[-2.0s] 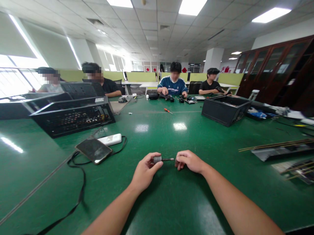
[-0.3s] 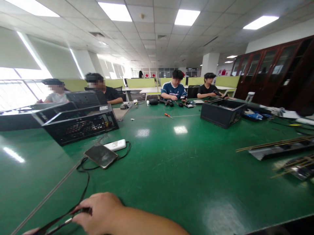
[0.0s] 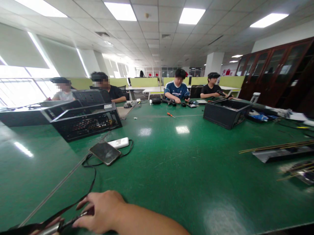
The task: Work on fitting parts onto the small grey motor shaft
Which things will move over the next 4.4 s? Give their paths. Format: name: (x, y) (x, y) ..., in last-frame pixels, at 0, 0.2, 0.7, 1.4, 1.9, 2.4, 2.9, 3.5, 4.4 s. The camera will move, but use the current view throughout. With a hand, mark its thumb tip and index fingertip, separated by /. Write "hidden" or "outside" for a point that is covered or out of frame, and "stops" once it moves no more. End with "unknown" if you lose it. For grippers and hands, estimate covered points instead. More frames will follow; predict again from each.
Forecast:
small grey motor with shaft: hidden hidden (143, 197) (167, 167) (166, 167) (166, 166) stops
small dark coil sleeve: (74, 221) (73, 221) (156, 195) (175, 166) (175, 166) (175, 165) (176, 165) (176, 164) (178, 163)
right hand: (69, 233)/(77, 213) (68, 233)/(79, 220) (163, 168)/(155, 177) (173, 169)/(170, 166) (173, 170)/(170, 166) (174, 169)/(172, 166) stops

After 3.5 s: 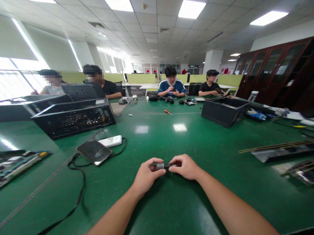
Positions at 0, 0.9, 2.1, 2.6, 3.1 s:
small dark coil sleeve: (172, 165) (174, 164) (177, 163) (178, 162) (180, 161)
right hand: (170, 170)/(169, 167) (171, 169)/(169, 167) (173, 167)/(172, 164) (174, 167)/(172, 164) (177, 166)/(175, 164)

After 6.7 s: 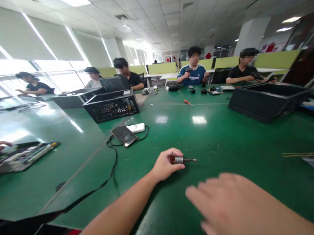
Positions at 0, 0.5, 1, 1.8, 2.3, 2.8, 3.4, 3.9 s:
small grey motor with shaft: (179, 160) (177, 159) (177, 157) (176, 156) stops
small dark coil sleeve: (188, 160) (186, 159) (186, 157) (187, 157) (188, 156) (189, 155) (192, 154) (193, 154)
left hand: (184, 167)/(180, 158) (183, 165)/(179, 156) (182, 163)/(179, 155) (181, 162)/(178, 154) (181, 162)/(178, 154) stops
right hand: (195, 198)/(189, 187) (185, 162)/(183, 162) (184, 159)/(182, 159) (185, 158)/(183, 157) (187, 158)/(185, 157) (188, 157)/(186, 156) stops

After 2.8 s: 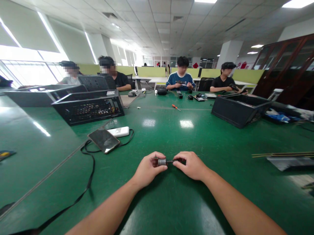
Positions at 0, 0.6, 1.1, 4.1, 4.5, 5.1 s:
small grey motor with shaft: (162, 162) (161, 161) (161, 161) hidden (103, 215) (163, 163)
small dark coil sleeve: (176, 161) (179, 160) (180, 159) (58, 209) (118, 213) (172, 162)
right hand: (175, 163)/(173, 162) (176, 163)/(174, 162) (177, 162)/(175, 162) (34, 231)/(48, 217) (133, 175)/(128, 170) (174, 168)/(170, 155)

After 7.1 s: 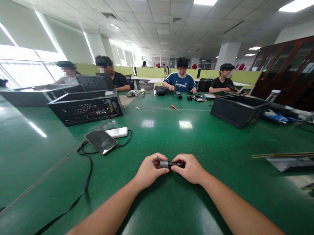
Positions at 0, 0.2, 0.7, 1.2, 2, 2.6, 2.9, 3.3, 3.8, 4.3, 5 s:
small dark coil sleeve: (174, 164) (174, 164) (175, 163) (175, 162) (176, 162) (177, 162) (179, 161) (179, 160) (180, 160) (181, 160) (183, 159)
right hand: (173, 168)/(172, 166) (173, 168)/(172, 166) (173, 167)/(172, 166) (174, 167)/(173, 165) (175, 166)/(173, 164) (175, 166)/(174, 164) (176, 165)/(174, 164) (176, 165)/(175, 164) (177, 164)/(175, 163) stops

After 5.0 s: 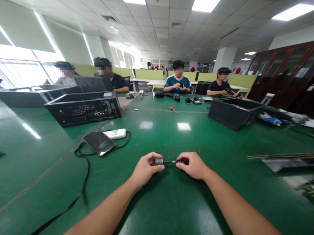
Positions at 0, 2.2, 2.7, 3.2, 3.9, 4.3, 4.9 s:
small grey motor with shaft: (159, 162) hidden hidden (74, 211) (167, 165) (169, 168) (169, 168)
small dark coil sleeve: (181, 161) (70, 213) (50, 225) (95, 201) (176, 164) (178, 167) (178, 168)
right hand: (177, 165)/(175, 164) (48, 233)/(58, 217) outside/(50, 223) (80, 211)/(91, 190) (179, 170)/(175, 158) (178, 173)/(174, 169) (176, 171)/(173, 170)

